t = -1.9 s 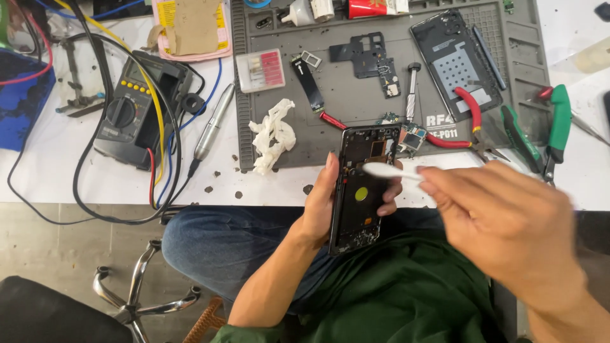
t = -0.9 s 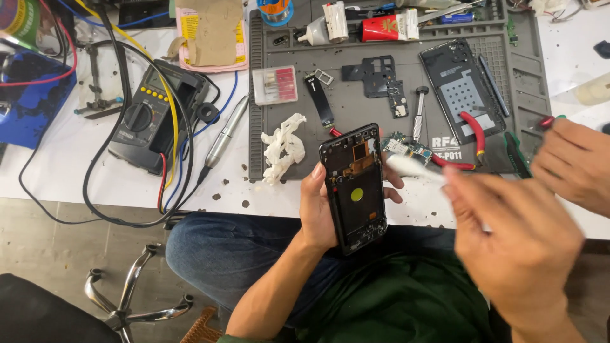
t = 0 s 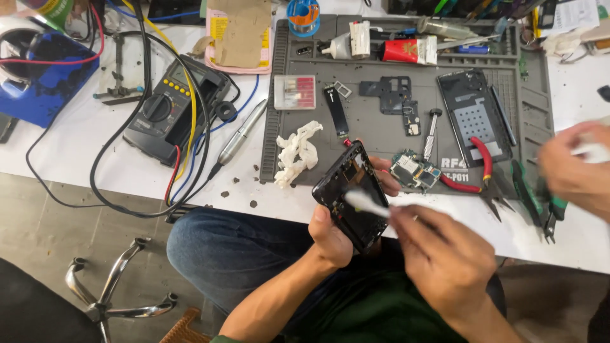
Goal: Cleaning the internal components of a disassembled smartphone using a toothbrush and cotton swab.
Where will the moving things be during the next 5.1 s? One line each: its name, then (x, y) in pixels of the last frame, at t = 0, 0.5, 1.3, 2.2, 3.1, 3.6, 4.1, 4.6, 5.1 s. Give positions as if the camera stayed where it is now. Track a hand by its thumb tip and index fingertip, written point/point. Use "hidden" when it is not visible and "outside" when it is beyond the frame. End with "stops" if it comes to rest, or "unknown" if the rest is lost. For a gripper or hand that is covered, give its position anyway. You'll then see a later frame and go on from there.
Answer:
black smartphone frame with yellow dot sticker: (355, 193) (351, 196) (350, 189) (365, 193) (377, 213) (374, 211) (373, 209) (367, 211) (367, 213)
white and purple toothbrush: (400, 218) (397, 219) (396, 226) (420, 224) (441, 171) (427, 194) (401, 223) (438, 199) (443, 189)
left hand: (321, 205)/(384, 168) (317, 212)/(374, 154) (311, 183)/(365, 144) (330, 170)/(393, 157) (328, 176)/(394, 144) (333, 190)/(387, 150) (334, 204)/(381, 151) (331, 211)/(371, 154) (322, 210)/(376, 155)
right hand: (401, 209)/(401, 202) (401, 210)/(402, 205) (400, 219)/(400, 210) (418, 233)/(410, 222) (429, 172)/(425, 168) (422, 188)/(424, 186) (408, 212)/(411, 206) (427, 197)/(434, 192) (432, 189)/(445, 181)

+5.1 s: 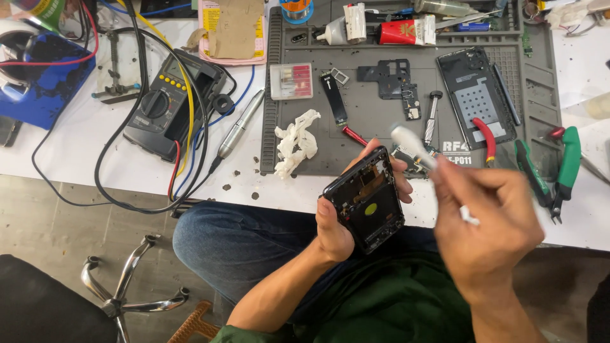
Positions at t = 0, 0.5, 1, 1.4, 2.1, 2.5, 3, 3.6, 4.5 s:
black smartphone frame with yellow dot sticker: (366, 202) (361, 194) (363, 193) (361, 189) (358, 188) (356, 188) (359, 187) (353, 188) (347, 185)
white and purple toothbrush: (442, 175) (419, 222) (420, 186) (419, 211) (412, 212) (411, 200) (418, 202) (415, 199) (436, 204)
left hand: (320, 200)/(374, 143) (310, 179)/(374, 134) (313, 177)/(376, 134) (318, 173)/(377, 130) (318, 174)/(366, 125) (314, 175)/(363, 123) (321, 184)/(366, 128) (305, 173)/(354, 120) (296, 162)/(346, 114)
right hand: (432, 176)/(444, 166) (419, 220)/(412, 207) (425, 198)/(420, 181) (425, 221)/(416, 205) (427, 228)/(407, 216) (417, 209)/(401, 192) (430, 218)/(411, 202) (420, 227)/(404, 211) (438, 219)/(430, 200)

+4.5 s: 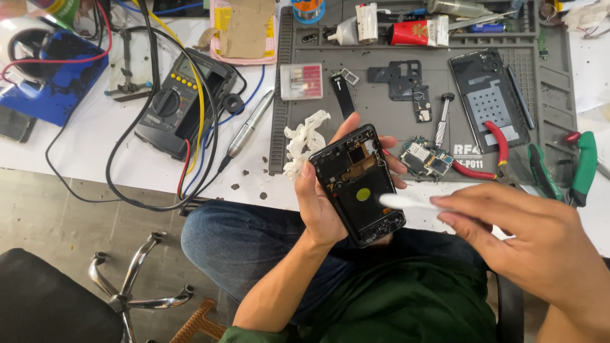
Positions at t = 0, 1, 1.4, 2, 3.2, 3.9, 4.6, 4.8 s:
black smartphone frame with yellow dot sticker: (358, 187) (416, 212) (369, 178) (353, 173) (363, 183) (365, 179) (377, 190) (380, 188)
white and purple toothbrush: (448, 208) (527, 140) (500, 175) outside outside outside outside (495, 232)
left hand: (308, 163)/(358, 116) (386, 195)/(452, 189) (352, 157)/(404, 145) (330, 146)/(374, 129) (342, 158)/(390, 139) (345, 156)/(390, 137) (367, 158)/(413, 160) (386, 161)/(418, 159)
right hand: (449, 223)/(441, 203) (464, 174)/(466, 156) (505, 191)/(498, 160) outside outside outside outside (513, 241)/(511, 219)

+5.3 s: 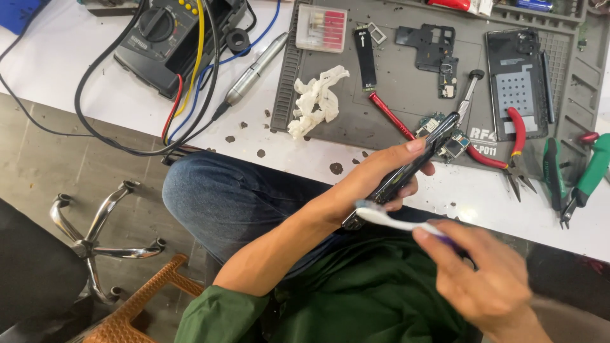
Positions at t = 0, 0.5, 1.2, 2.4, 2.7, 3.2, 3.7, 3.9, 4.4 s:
white and purple toothbrush: (421, 228) (444, 203) (452, 191) (439, 204) (449, 200) (439, 206) (424, 216) (437, 205) (440, 215)
left hand: (420, 136)/(438, 155) (422, 136)/(440, 175) (420, 137)/(446, 157) (417, 142)/(448, 164) (414, 139)/(449, 162) (414, 142)/(451, 162) (411, 140)/(457, 158) (412, 139)/(457, 157) (403, 131)/(457, 149)
right hand: (460, 233)/(430, 224) (483, 217)/(442, 210) (483, 212)/(446, 204) (485, 218)/(444, 207) (459, 219)/(443, 210) (454, 220)/(441, 212) (461, 225)/(437, 215) (462, 218)/(438, 211) (453, 227)/(443, 220)

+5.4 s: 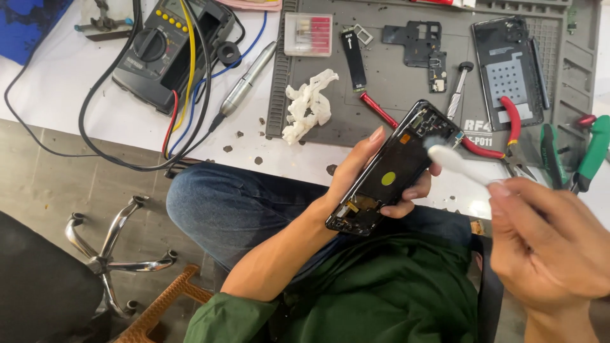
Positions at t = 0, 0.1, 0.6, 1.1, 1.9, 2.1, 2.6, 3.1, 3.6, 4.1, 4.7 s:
black smartphone frame with yellow dot sticker: (394, 170) (397, 171) (400, 183) (403, 189) (405, 192) (404, 190) (409, 194) (411, 202) (411, 208) stops
white and purple toothbrush: (494, 186) (426, 204) (440, 195) (452, 194) (464, 196) (449, 212) (510, 200) (506, 206) (515, 200) (534, 195) (478, 224)
left hand: (383, 128)/(437, 154) (386, 132)/(444, 155) (391, 139)/(447, 166) (398, 142)/(452, 172) (396, 149)/(453, 187) (401, 150)/(449, 176) (417, 202)/(451, 138) (423, 207)/(457, 146) (421, 211)/(462, 160) (419, 206)/(457, 189) (427, 210)/(457, 158)
right hand: (491, 205)/(477, 199) (477, 217)/(443, 206) (492, 214)/(448, 196) (496, 219)/(452, 199) (489, 215)/(467, 195) (488, 229)/(459, 211) (526, 212)/(503, 200) (537, 213)/(505, 197) (559, 217)/(511, 202) (554, 209)/(521, 201) (514, 227)/(487, 223)

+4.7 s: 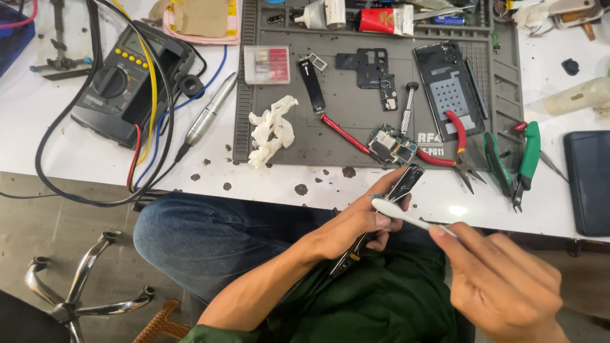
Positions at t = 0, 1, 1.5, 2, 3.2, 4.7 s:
black smartphone frame with yellow dot sticker: (377, 220) (389, 227) (397, 228) (389, 217) (369, 198) (378, 205)
white and purple toothbrush: (434, 228) (438, 233) (460, 213) (473, 195) (428, 169) (405, 200)
left hand: (388, 220)/(412, 167) (397, 223)/(428, 227) (394, 228)/(429, 227) (380, 214)/(423, 208) (370, 192)/(401, 177) (369, 217)/(402, 186)
right hand: (464, 228)/(441, 227) (486, 258)/(455, 235) (501, 215)/(471, 206) (498, 205)/(470, 198) (432, 204)/(427, 165) (435, 210)/(419, 197)

